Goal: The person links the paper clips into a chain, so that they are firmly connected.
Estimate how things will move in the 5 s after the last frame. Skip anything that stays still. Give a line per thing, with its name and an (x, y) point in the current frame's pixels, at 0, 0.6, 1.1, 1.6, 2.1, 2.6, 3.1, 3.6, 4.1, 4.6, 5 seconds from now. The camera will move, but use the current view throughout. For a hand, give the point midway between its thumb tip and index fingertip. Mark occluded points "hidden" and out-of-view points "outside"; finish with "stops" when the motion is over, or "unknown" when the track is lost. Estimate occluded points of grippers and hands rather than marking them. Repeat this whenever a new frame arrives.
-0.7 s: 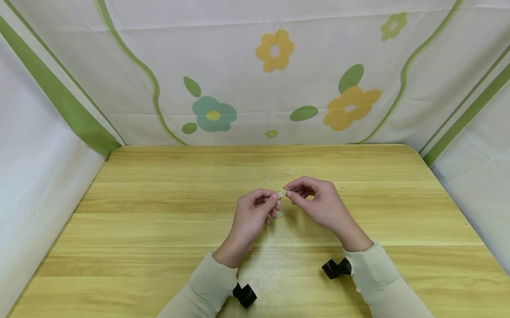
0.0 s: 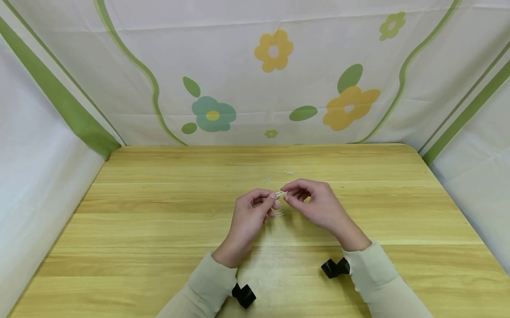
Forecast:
white paper clip chain: (277, 197) (277, 200) (278, 204) (272, 199) (268, 200) stops
white paper clip: (282, 193) (286, 195) (285, 198) (276, 190) (271, 189) stops
white paper clip: (280, 214) (280, 214) (280, 214) (280, 214) (282, 214) (282, 216) (282, 217) (285, 204) (289, 192) (290, 182) (287, 178)
left hand: (277, 197) (277, 201) (286, 202) (274, 197) (270, 195) (272, 196) (272, 196) (271, 196) (270, 196) stops
right hand: (284, 196) (289, 194) (286, 197) (289, 194) (280, 216) (282, 219) (283, 220) (287, 204) (288, 193) (289, 183) (288, 181)

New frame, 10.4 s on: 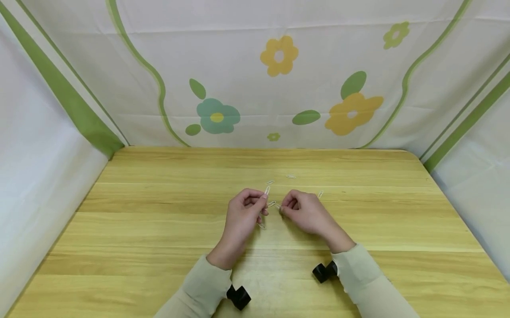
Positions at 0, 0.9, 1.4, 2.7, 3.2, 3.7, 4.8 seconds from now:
white paper clip chain: (262, 207) (266, 205) (270, 203) (273, 203) (273, 203) (274, 204) (268, 206)
white paper clip: (267, 191) (271, 193) (274, 195) (276, 196) (276, 196) (277, 197) hidden
white paper clip: (279, 207) (283, 193) (285, 189) (287, 189) (286, 190) (285, 192) (277, 197)
left hand: (267, 197) (271, 199) (274, 201) (276, 203) (276, 202) (278, 203) (273, 202)
right hand: (282, 211) (283, 194) (286, 192) (287, 191) (287, 192) (286, 193) (280, 197)

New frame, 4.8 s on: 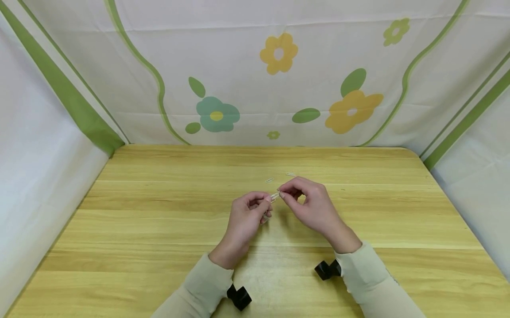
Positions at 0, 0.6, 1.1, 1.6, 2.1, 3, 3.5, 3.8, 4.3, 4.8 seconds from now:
white paper clip chain: (268, 204) (264, 206) (266, 209) (262, 210) (251, 209) (255, 210) (257, 210) stops
white paper clip: (277, 195) (275, 194) (274, 201) (270, 194) (257, 188) (262, 191) (265, 192) (267, 193) stops
white paper clip: (272, 202) (272, 202) (272, 202) (272, 202) (271, 202) (276, 196) (281, 195) (281, 196) (279, 190) (277, 190)
left hand: (272, 200) (269, 197) (271, 201) (268, 198) (255, 192) (260, 195) (263, 196) (265, 197) stops
right hand: (280, 195) (279, 196) (276, 201) (277, 197) (271, 203) (276, 195) (282, 193) (282, 193) (277, 193) (277, 192)

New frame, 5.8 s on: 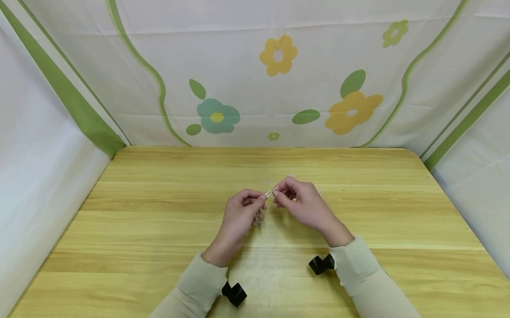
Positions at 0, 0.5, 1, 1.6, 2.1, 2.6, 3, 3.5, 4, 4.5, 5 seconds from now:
white paper clip: (276, 189) (274, 194) (270, 194) (270, 192) (270, 193) (270, 196) (272, 193) (271, 200) (266, 195) stops
right hand: (274, 195) (274, 198) (272, 197) (271, 195) (272, 197) (272, 199) (274, 195) (273, 197) (309, 182) (317, 188) (321, 196)

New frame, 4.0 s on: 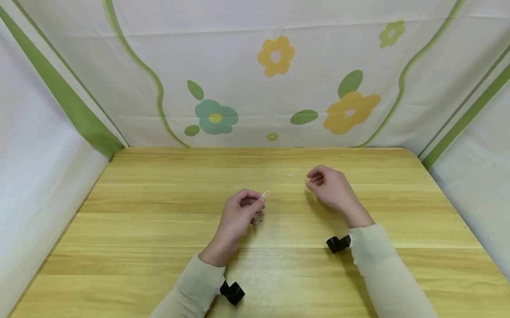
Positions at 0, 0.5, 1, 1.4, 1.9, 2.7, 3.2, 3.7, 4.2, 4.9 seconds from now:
white paper clip: (319, 194) (318, 194) (318, 195) (317, 196) (312, 194) (297, 197) (292, 197) (291, 197) (294, 193) (294, 190)
right hand: (308, 182) (315, 188) (320, 196) (320, 197) (314, 195) (297, 199) (293, 199) (292, 197) (293, 194) (295, 190)

